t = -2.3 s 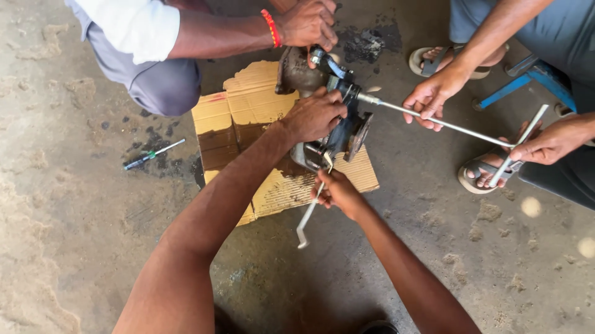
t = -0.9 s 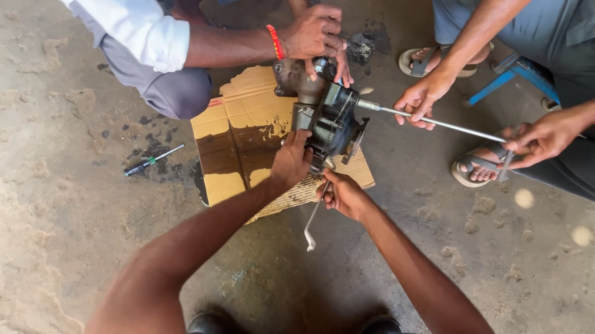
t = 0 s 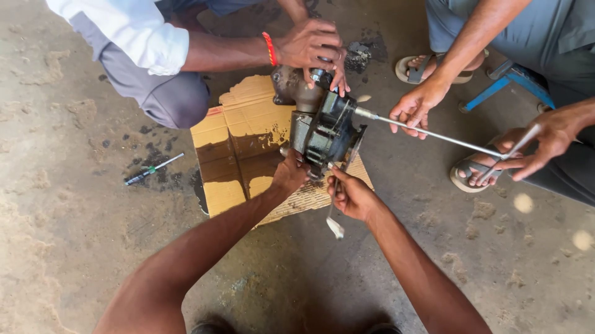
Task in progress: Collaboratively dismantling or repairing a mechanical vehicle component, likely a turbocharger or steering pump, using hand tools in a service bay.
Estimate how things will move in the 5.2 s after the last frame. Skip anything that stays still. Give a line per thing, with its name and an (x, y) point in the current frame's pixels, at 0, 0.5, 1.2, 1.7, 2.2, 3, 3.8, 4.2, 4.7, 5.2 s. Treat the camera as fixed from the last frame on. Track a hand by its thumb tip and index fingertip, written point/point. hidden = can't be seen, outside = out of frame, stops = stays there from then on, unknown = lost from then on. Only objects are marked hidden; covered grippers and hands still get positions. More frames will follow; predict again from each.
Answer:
silver offset ring spanner: (333, 201) (325, 198) (300, 164) (306, 171) (310, 169) (311, 169) (313, 168) (311, 167) (302, 166) (304, 167)
left hand: (306, 164)/(299, 158) (307, 178)/(309, 170) (309, 147)/(316, 161) (316, 156)/(320, 168) (318, 152)/(323, 165) (321, 153)/(325, 167) (323, 152)/(326, 166) (322, 150)/(326, 165) (314, 157)/(318, 164) (317, 162)/(316, 165)
right hand: (332, 168)/(330, 182) (323, 180)/(321, 185) (331, 162)/(328, 175) (329, 168)/(324, 174) (331, 160)/(325, 176) (333, 163)/(331, 172) (334, 163)/(330, 174) (336, 158)/(329, 175) (342, 159)/(337, 172) (339, 169)/(343, 166)

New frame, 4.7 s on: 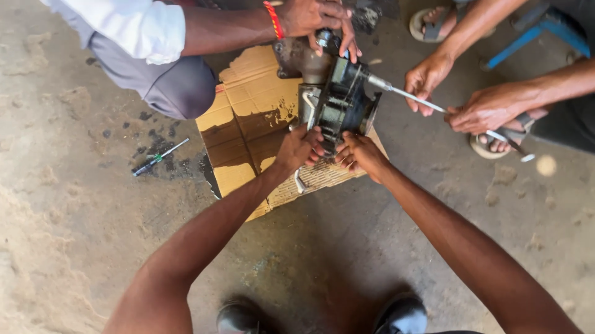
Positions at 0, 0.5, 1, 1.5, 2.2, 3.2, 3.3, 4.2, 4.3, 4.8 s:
silver offset ring spanner: (305, 142) (306, 143) (314, 137) (319, 137) (315, 135) (321, 136) (322, 134) (327, 138) stops
left hand: (317, 132)/(321, 138) (320, 136)/(319, 139) (331, 128)/(325, 132) (334, 130)/(324, 136) (332, 128)/(323, 138) (338, 124)/(331, 135) (339, 124)/(333, 135) (345, 128)/(339, 139) stops
right hand: (346, 131)/(342, 144) (344, 141)/(348, 138) (345, 133)/(337, 149) (340, 144)/(346, 145) (352, 136)/(348, 153) (350, 134)/(345, 148) (345, 137)/(346, 144) (343, 137)/(341, 148) (341, 142)/(343, 142) (343, 144)/(347, 141)

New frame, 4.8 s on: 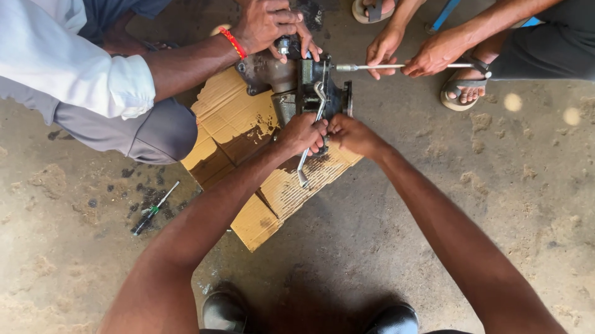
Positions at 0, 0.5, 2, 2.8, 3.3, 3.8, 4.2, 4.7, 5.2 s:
silver offset ring spanner: (312, 135) (312, 133) (342, 168) (350, 144) (340, 141) (344, 129) (350, 130) (347, 131) (343, 135)
left hand: (325, 121)/(321, 135) (324, 121)/(322, 133) (337, 155)/(335, 164) (317, 100)/(323, 84) (320, 99)/(326, 89) (319, 102)/(323, 88) (318, 98)/(321, 88) (318, 97)/(326, 85) (319, 96)/(322, 87)
right hand: (328, 135)/(330, 132) (327, 142)/(332, 130) (340, 123)/(337, 126) (335, 110)/(330, 99) (346, 102)/(344, 101) (345, 90)/(340, 87) (343, 96)/(336, 94) (340, 101)/(334, 100) (334, 104)/(328, 98)

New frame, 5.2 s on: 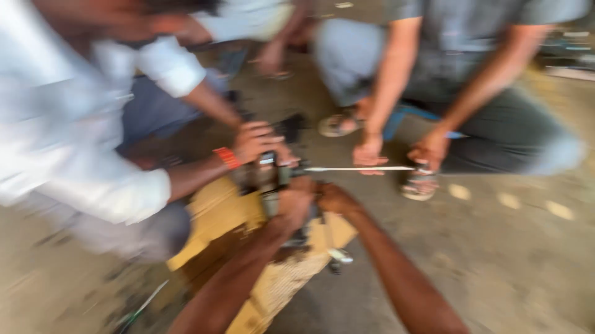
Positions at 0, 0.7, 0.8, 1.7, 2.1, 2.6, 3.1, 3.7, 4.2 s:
silver offset ring spanner: (327, 227) (301, 234) (298, 233) (313, 231) (317, 236) (321, 223) (320, 229) (317, 234) (326, 230)
left hand: (303, 195)/(305, 187) (298, 212)/(300, 197) (301, 207)/(300, 197) (302, 207)/(300, 190) (299, 203)/(303, 190) (297, 202)/(302, 188) (300, 203)/(303, 189) (303, 204)/(306, 185) (306, 202)/(306, 187)
right hand: (317, 201)/(311, 196) (306, 206)/(306, 212) (306, 205)/(304, 209) (294, 208)/(297, 212) (300, 201)/(298, 210) (302, 197)/(301, 200) (302, 196)/(300, 203) (300, 196)/(299, 207) (307, 192)/(306, 203)

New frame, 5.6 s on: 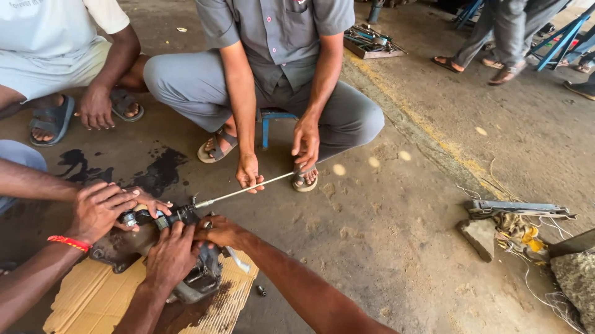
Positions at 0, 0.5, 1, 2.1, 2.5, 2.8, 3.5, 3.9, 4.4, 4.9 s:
silver offset ring spanner: (228, 249) (234, 254) (239, 254) (221, 246) (242, 241) (257, 238) (259, 242) (257, 246) (272, 239) (270, 298)
short dark bolt: hidden hidden hidden hidden hidden hidden hidden (258, 260) (270, 326) (270, 326)
left hand: (198, 248)/(191, 225) (197, 248)/(190, 238) (198, 241)/(193, 234) (199, 243)/(195, 228) (206, 245)/(200, 228) (201, 236)/(201, 230) (207, 229)/(203, 220) (260, 259)/(253, 251) (274, 289)/(264, 290) (273, 292)/(276, 301)
right hand: (195, 235)/(197, 238) (200, 242)/(199, 237) (204, 234)/(204, 236) (203, 234)/(204, 227) (213, 237)/(210, 231) (220, 223)/(220, 218) (221, 225)/(223, 226) (223, 224)/(223, 225) (235, 220)/(239, 220) (245, 259)/(242, 250)

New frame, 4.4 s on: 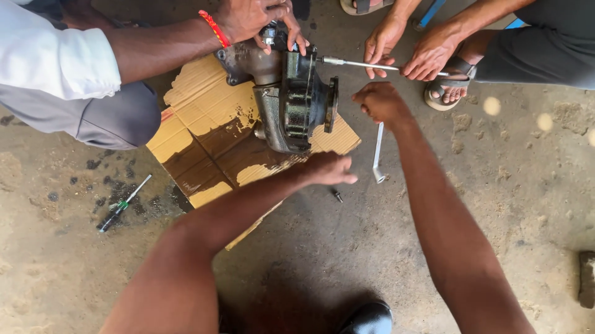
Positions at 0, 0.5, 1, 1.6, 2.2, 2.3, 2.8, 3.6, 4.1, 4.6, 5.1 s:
silver offset ring spanner: (379, 137) (351, 187) (356, 177) (334, 178) (336, 178) (342, 178) (344, 158) (344, 155) (345, 156) (342, 151) (339, 150)
left hand: (353, 182)/(342, 177) (355, 184)/(352, 193) (331, 96)/(333, 92) (321, 109)/(333, 90) (322, 108)/(334, 89) (321, 107)/(334, 88) (317, 112)/(331, 89) (309, 93)/(314, 79) (304, 86)/(304, 77) (321, 100)/(320, 91) (326, 107)/(325, 83)
right hand: (354, 98)/(355, 101) (346, 141)/(346, 132) (338, 153)/(334, 159) (327, 165)/(329, 166) (327, 161)/(328, 167) (334, 161)/(334, 165) (362, 166)/(356, 151) (337, 104)/(330, 96) (341, 103)/(344, 86) (341, 103)/(347, 85) (335, 101)/(347, 92)

